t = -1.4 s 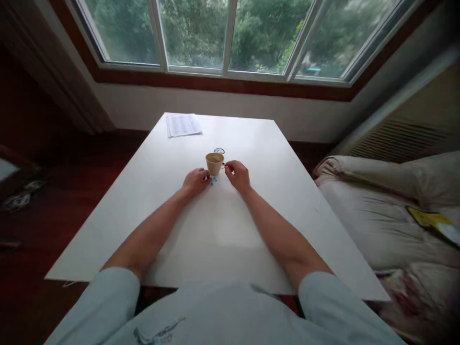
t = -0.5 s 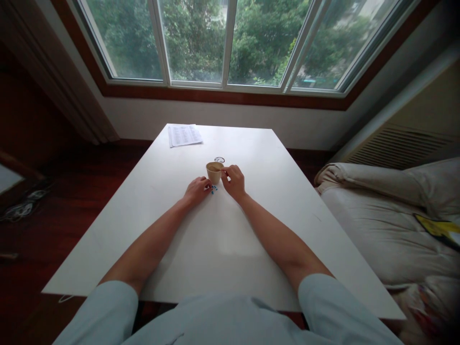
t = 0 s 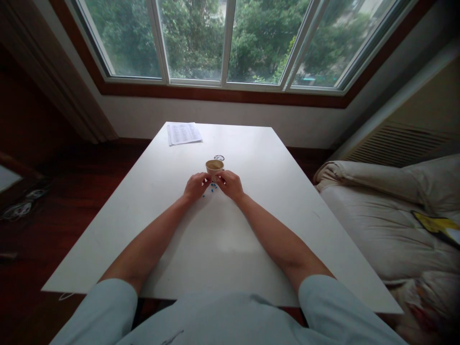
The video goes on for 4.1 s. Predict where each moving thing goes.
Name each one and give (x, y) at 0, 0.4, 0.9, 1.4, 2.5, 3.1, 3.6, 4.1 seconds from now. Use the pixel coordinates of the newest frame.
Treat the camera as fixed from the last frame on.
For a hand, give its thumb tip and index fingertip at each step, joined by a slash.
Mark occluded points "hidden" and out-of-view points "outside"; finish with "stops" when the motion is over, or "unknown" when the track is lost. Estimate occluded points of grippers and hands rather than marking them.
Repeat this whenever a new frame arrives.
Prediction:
right hand: (216, 177)/(216, 179) (214, 181)/(212, 180) (216, 178)/(215, 177) (218, 168)/(216, 166) (223, 186)/(218, 183) (215, 184)/(213, 184) (213, 181)/(210, 180) (214, 181)/(211, 179)

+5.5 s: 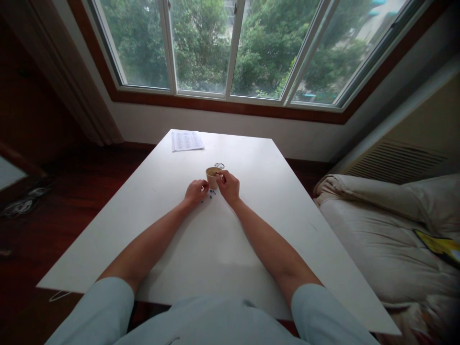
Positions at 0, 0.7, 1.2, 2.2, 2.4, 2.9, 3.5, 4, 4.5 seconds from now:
small blue binder clip: (202, 201) (202, 201) (203, 198) (209, 187) (208, 185) hidden hidden hidden hidden
right hand: (218, 175)/(218, 176) (205, 199)/(203, 193) (204, 198)/(204, 200) (212, 188)/(210, 188) (212, 186)/(210, 187) (217, 180)/(213, 174) (214, 183)/(211, 176) (212, 183)/(210, 185) (211, 187)/(208, 188)

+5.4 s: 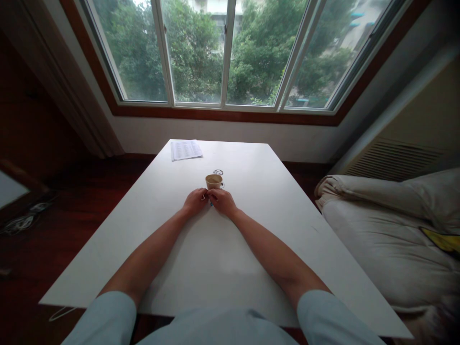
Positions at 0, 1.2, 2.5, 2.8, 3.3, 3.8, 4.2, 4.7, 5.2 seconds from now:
right hand: (211, 196)/(207, 196) (211, 196)/(209, 195) (227, 191)/(225, 190) (222, 195)/(223, 194) (224, 192)/(221, 193) (225, 185)/(221, 187) (226, 187)/(222, 186) (227, 184)/(223, 184) (222, 185)/(217, 183)

